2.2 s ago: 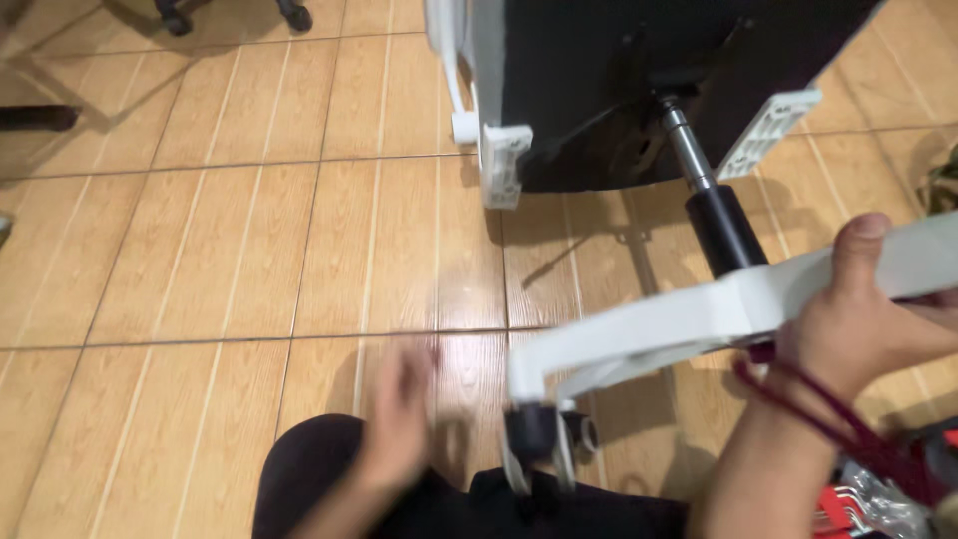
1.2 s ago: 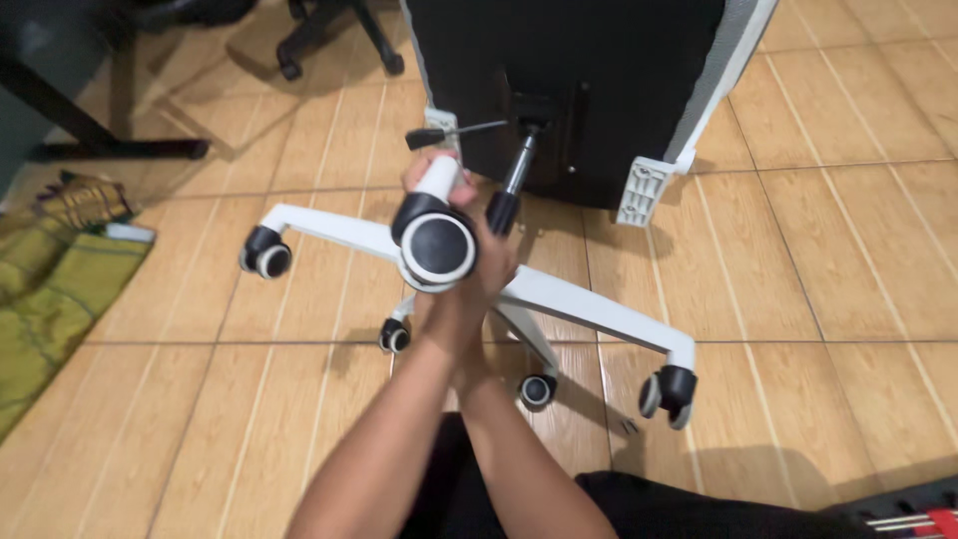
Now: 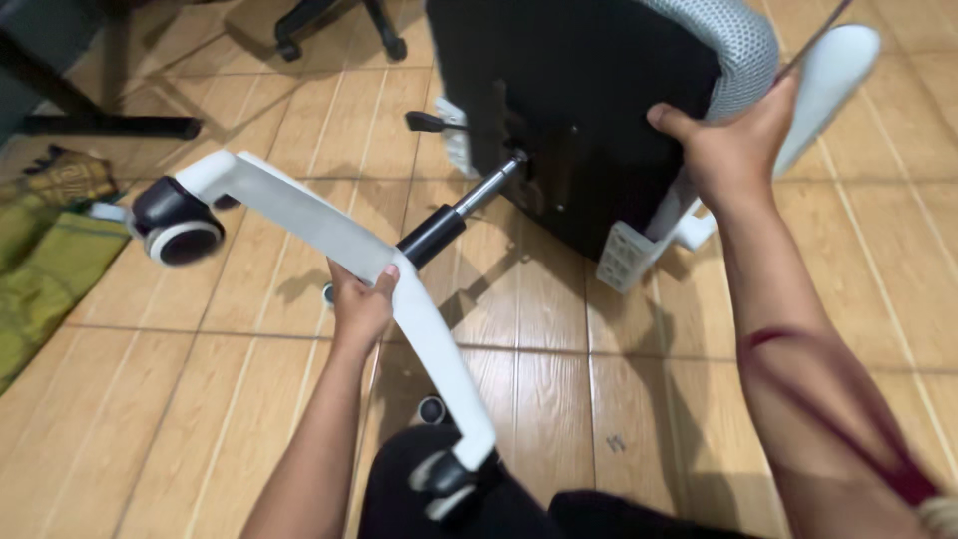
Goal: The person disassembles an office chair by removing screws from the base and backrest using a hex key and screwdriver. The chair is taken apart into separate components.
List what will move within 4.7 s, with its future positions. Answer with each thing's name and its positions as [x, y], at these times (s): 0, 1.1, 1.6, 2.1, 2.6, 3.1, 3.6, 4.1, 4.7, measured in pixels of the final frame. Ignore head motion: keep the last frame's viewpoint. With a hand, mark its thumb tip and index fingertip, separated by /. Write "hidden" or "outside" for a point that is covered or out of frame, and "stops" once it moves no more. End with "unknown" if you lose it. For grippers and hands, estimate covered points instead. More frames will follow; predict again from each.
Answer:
white five-leg chair base with gas lift and mounting plate: [392, 273] [365, 285] stops
grey mesh chair seat with backrest and armrests: [584, 112] [630, 159] [623, 169] stops
silver hex key: [816, 37] [842, 173] [572, 323] [546, 279] stops
small metal screw: [560, 208] [560, 208] [560, 208] [560, 208] [523, 235] [513, 250] [515, 255] [524, 255] [528, 250]
left hand: [391, 270]/[347, 242] [467, 438]/[465, 404] [532, 282]/[525, 284] [513, 281]/[506, 285] [501, 277]/[497, 274] [505, 278]/[502, 289] [502, 280]/[504, 287] [503, 281]/[502, 281] [507, 283]/[507, 275]
right hand: [651, 105]/[747, 48] [670, 218]/[788, 185] [552, 330]/[539, 322] [533, 285]/[522, 281] [534, 282]/[524, 276] [541, 283]/[537, 274] [544, 283]/[540, 274] [547, 284]/[551, 269] [550, 280]/[555, 267]

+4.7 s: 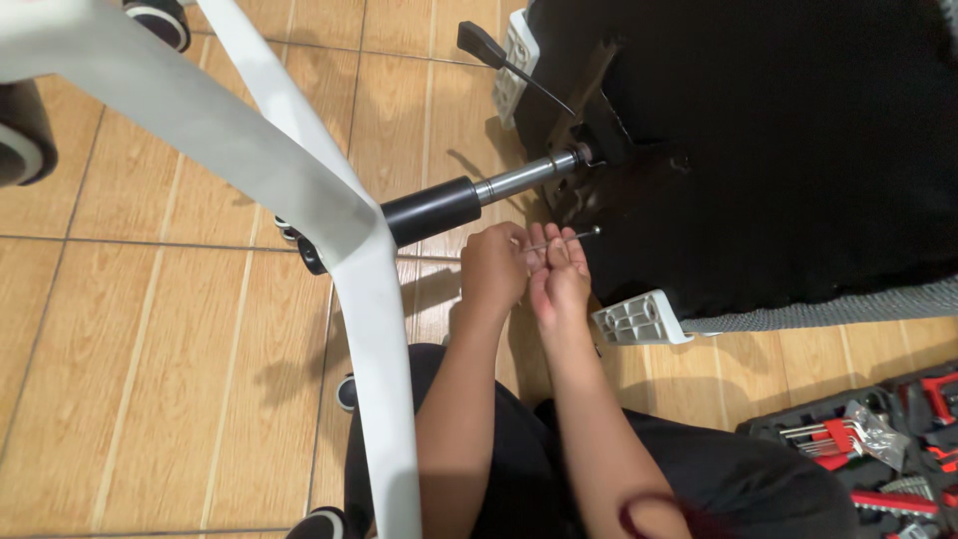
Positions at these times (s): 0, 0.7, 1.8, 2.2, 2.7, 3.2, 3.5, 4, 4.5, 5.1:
left hand: [527, 250]/[527, 239] [524, 248]/[526, 234] [529, 253]/[526, 251] [528, 254]/[530, 251] [520, 239]/[515, 231] [527, 263]/[532, 249] [531, 252]/[524, 264] [530, 275]/[526, 258] [515, 266]/[523, 255] [522, 252]/[523, 249]
right hand: [557, 243]/[562, 228] [558, 240]/[557, 227] [569, 236]/[567, 225] [567, 235]/[562, 227] [565, 237]/[563, 224] [571, 234]/[567, 228] [570, 237]/[564, 223] [574, 235]/[567, 231] stops

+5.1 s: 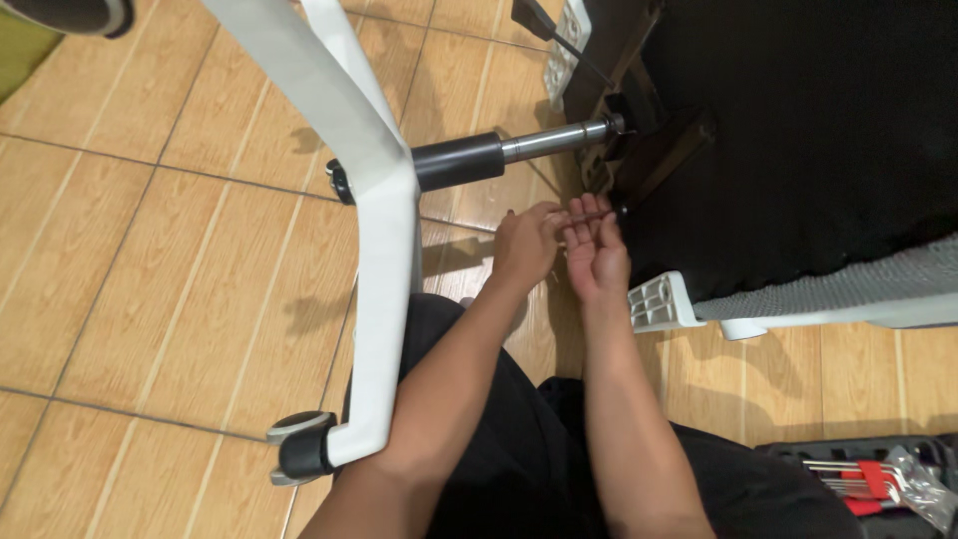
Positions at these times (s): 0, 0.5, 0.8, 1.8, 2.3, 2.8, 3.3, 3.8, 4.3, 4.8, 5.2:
silver hex key: [584, 219] [576, 223] [579, 227] [579, 225] [579, 227] [559, 211] [562, 224] [573, 224] stops
left hand: [551, 221]/[553, 220] [557, 243]/[551, 219] [558, 234]/[558, 225] [547, 221]/[541, 225] [548, 236]/[558, 218] [545, 207]/[552, 210] [558, 235]/[550, 227] [542, 208]/[551, 225] [559, 229]/[562, 212] [553, 218]/[549, 216] [548, 219]/[552, 225]
right hand: [611, 216]/[599, 201] [604, 217]/[601, 210] [608, 218]/[602, 211] [600, 219]/[600, 209] [596, 217]/[594, 207] [558, 232]/[550, 200] [557, 220]/[556, 218] [599, 227]/[584, 218] [609, 219]/[603, 207] [611, 215]/[606, 205] [606, 220]/[598, 209]

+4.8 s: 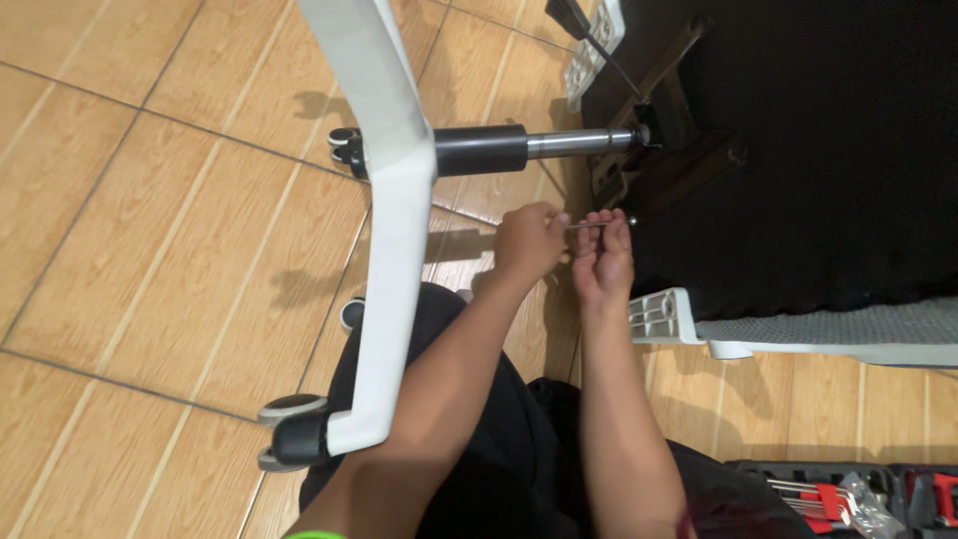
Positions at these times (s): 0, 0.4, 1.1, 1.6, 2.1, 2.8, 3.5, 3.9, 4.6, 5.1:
silver hex key: [591, 225] [585, 224] [587, 224] [590, 222] [582, 218] [573, 217] [583, 217] stops
left hand: [563, 215]/[558, 213] [556, 215]/[559, 222] [554, 207]/[545, 198] [567, 227]/[576, 215] [563, 219]/[552, 204] [548, 201]/[545, 202] [555, 237]/[572, 208] [555, 218]/[555, 194] [554, 213]/[545, 194] [563, 214]/[566, 192]

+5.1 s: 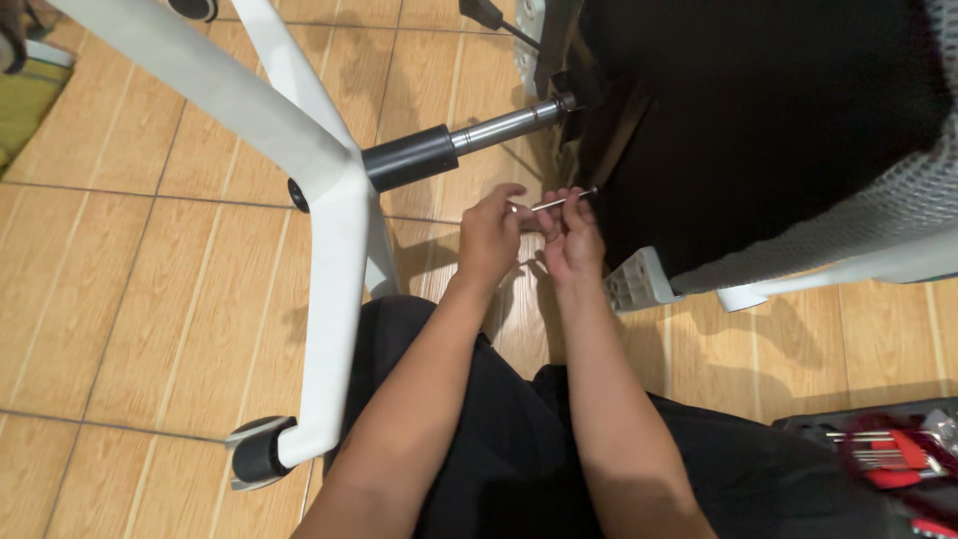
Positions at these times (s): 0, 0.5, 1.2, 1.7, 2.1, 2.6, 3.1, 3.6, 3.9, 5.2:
grey mesh chair seat with backrest and armrests: [733, 117] [733, 117] [733, 117] [733, 117] [733, 117] [733, 117] [733, 117] [733, 117] [733, 117] [758, 108]
silver hex key: [551, 204] [539, 214] [558, 201] [540, 205] [546, 199] [554, 203] [539, 208] [555, 205] [544, 220] [820, 268]
small metal screw: [594, 190] [589, 193] [595, 191] [581, 184] [588, 183] [591, 190] [581, 190] [591, 195] [579, 203] hidden
left hand: [519, 209]/[515, 187] [524, 217]/[515, 202] [530, 224]/[527, 194] [508, 191]/[511, 196] [520, 213]/[520, 210] [529, 213]/[529, 190] [511, 205]/[515, 209] [527, 207]/[526, 206] [531, 215]/[530, 210] [591, 316]/[588, 313]
right hand: [572, 197]/[571, 192] [571, 201]/[571, 194] [569, 199]/[570, 191] [567, 195]/[567, 183] [571, 191]/[568, 189] [574, 190]/[566, 194] [571, 193]/[566, 183] [570, 197]/[567, 200] [563, 202]/[560, 200] [693, 248]/[852, 223]

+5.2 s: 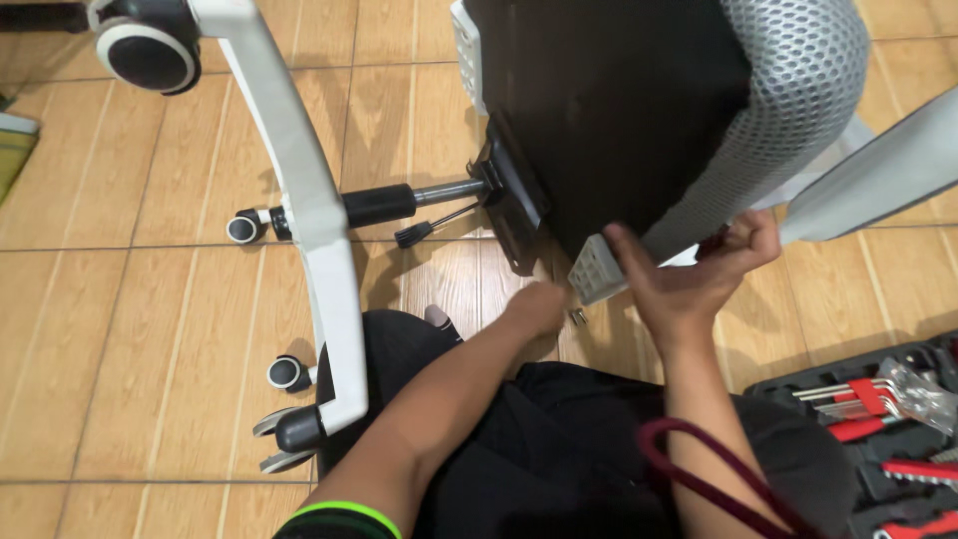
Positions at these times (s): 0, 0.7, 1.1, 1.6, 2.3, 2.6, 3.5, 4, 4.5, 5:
white five-leg chair base with gas lift and mounting plate: [317, 219] [317, 219] [317, 219] [274, 225] [197, 129] [249, 196] [320, 215] stops
grey mesh chair seat with backrest and armrests: [621, 105] [660, 105] [688, 93] [665, 25] [665, 25] [665, 25] [665, 25] [665, 25] [674, 87] [711, 102]
silver hex key: [718, 240] hidden hidden hidden hidden hidden [566, 258] [714, 299] [703, 305] [753, 274]
left hand: [557, 313]/[554, 310] [534, 333]/[526, 312] [522, 343]/[516, 314] [319, 279]/[259, 227] [296, 205]/[282, 160] [337, 232]/[339, 205] [295, 285]/[266, 257] [471, 381]/[477, 320] outside outside
right hand: [614, 234]/[737, 197] [711, 193]/[804, 168] [725, 211]/[808, 188] [483, 225]/[498, 223] outside [205, 129]/[214, 121] [556, 267]/[562, 233] [768, 252]/[732, 257] [717, 264]/[715, 250] [736, 253]/[755, 249]

